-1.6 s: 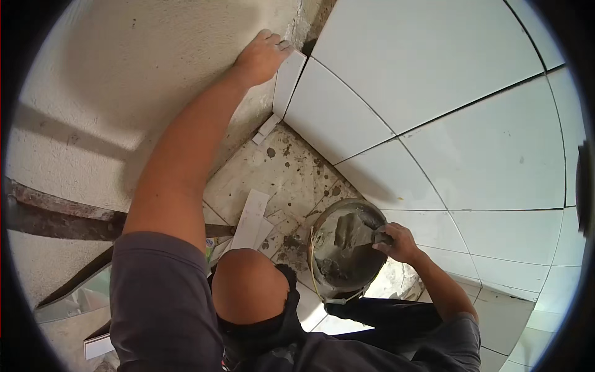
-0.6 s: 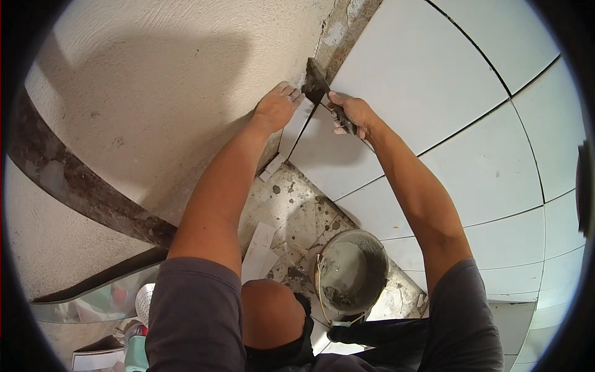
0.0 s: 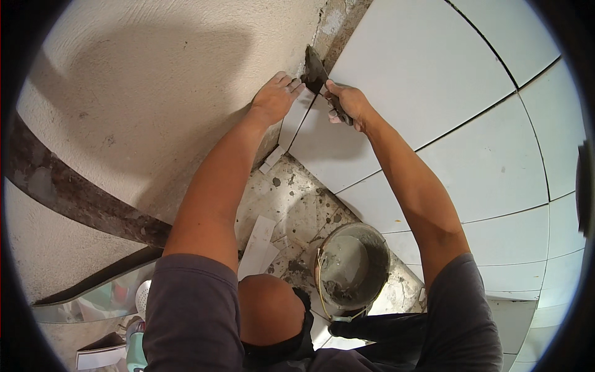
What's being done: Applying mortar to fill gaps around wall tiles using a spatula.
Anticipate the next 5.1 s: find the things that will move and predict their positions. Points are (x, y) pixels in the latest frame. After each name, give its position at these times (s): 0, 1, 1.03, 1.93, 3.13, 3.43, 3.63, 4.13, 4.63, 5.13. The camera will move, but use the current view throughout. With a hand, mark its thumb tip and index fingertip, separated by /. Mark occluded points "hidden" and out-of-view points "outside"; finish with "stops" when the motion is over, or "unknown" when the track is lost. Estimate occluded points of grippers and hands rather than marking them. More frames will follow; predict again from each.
mortar spatula with dark handle: (326, 86) (335, 88) (338, 92) (362, 274) (360, 280) (360, 285) stops
right hand: (326, 82)/(324, 97) (340, 100)/(339, 110) (344, 106)/(342, 116) (371, 284)/(375, 274) (366, 283)/(370, 276) (366, 287)/(370, 279) stops

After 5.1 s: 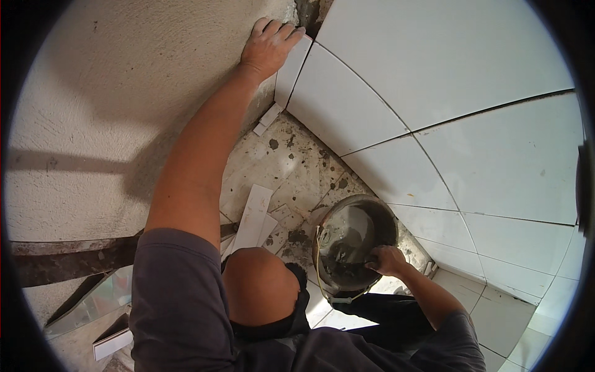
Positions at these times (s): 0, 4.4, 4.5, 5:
mortar spatula with dark handle: (360, 261) (346, 236) (347, 238) (351, 243)
left hand: (288, 44)/(301, 29) (271, 38)/(283, 22) stops
right hand: (367, 266)/(371, 257) (351, 247)/(358, 239) (353, 249)/(359, 240) (360, 253)/(367, 243)

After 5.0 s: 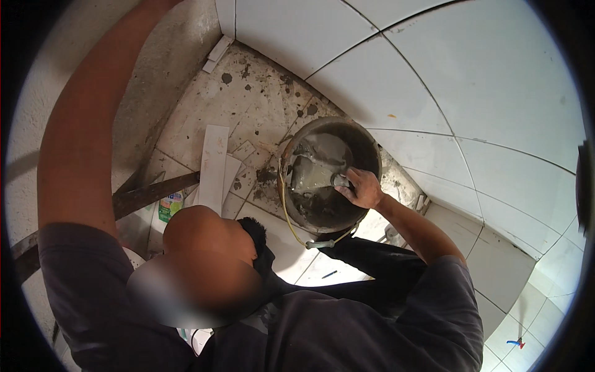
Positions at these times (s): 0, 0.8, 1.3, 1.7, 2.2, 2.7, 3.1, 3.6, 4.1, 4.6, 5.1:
mortar spatula with dark handle: (327, 178) outside outside outside (335, 40) (345, 183) (320, 175) (306, 182) (329, 178) (351, 180) outside
right hand: (339, 188)/(345, 176) outside outside outside (356, 61)/(353, 64) (361, 190)/(362, 180) (334, 183)/(334, 183) (320, 192)/(321, 180) (345, 190)/(346, 175) (362, 193)/(367, 176) (309, 9)/(315, 11)

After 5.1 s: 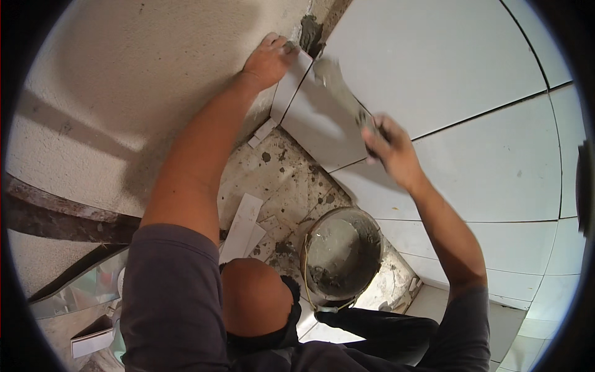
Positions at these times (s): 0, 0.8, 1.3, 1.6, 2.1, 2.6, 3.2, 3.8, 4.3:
mortar spatula with dark handle: (351, 104) (330, 59) (327, 59) (326, 60) (327, 64) (369, 221) (351, 269) stops
right hand: (362, 131)/(363, 130) (332, 58)/(324, 64) (330, 56)/(326, 69) (327, 57)/(322, 69) (329, 65)/(325, 80) (372, 240)/(369, 237) (365, 281)/(371, 270) stops

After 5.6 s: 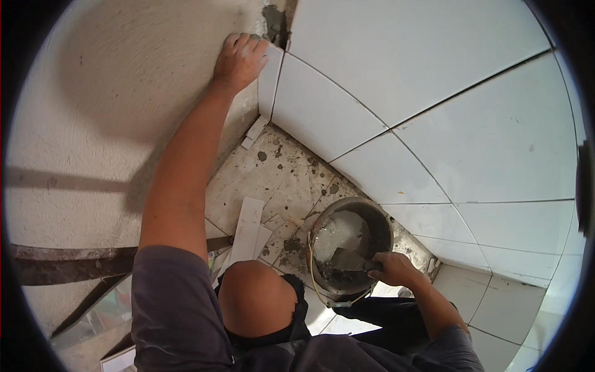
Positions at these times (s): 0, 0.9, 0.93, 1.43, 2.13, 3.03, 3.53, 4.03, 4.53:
mortar spatula with dark handle: (357, 262) (355, 263) (355, 262) (356, 264) (359, 263) (369, 257) (376, 272) (364, 279) (343, 273)
left hand: (267, 58)/(262, 45) (270, 58)/(266, 40) (270, 59)/(266, 40) (271, 59)/(267, 41) (285, 71)/(281, 63) (322, 242)/(323, 238) (319, 208)/(316, 216) (280, 221)/(278, 221) (266, 217)/(264, 216)
right hand: (371, 274)/(376, 263) (369, 274)/(375, 263) (369, 274)/(375, 263) (370, 274)/(374, 264) (372, 275)/(377, 262) (380, 274)/(384, 262) (389, 280)/(389, 274) (374, 288)/(376, 281) (356, 286)/(358, 273)

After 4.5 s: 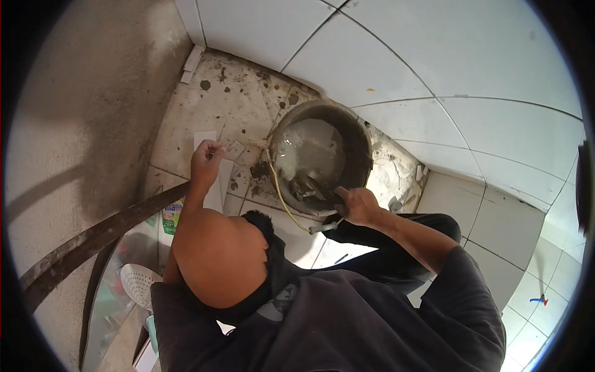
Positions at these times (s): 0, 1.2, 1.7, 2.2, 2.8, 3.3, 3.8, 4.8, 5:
mortar spatula with dark handle: (324, 193) outside outside outside outside outside outside (182, 14) (156, 21)
left hand: (225, 148)/(222, 148) (246, 179)/(243, 177) (249, 177)/(246, 176) (251, 180)/(248, 179) (253, 180)/(250, 177) (254, 180)/(251, 178) (256, 178)/(252, 175) (259, 182)/(255, 178) (256, 185)/(253, 183)
right hand: (341, 206)/(340, 190) outside outside outside outside outside outside (172, 24)/(171, 33) (151, 19)/(146, 28)

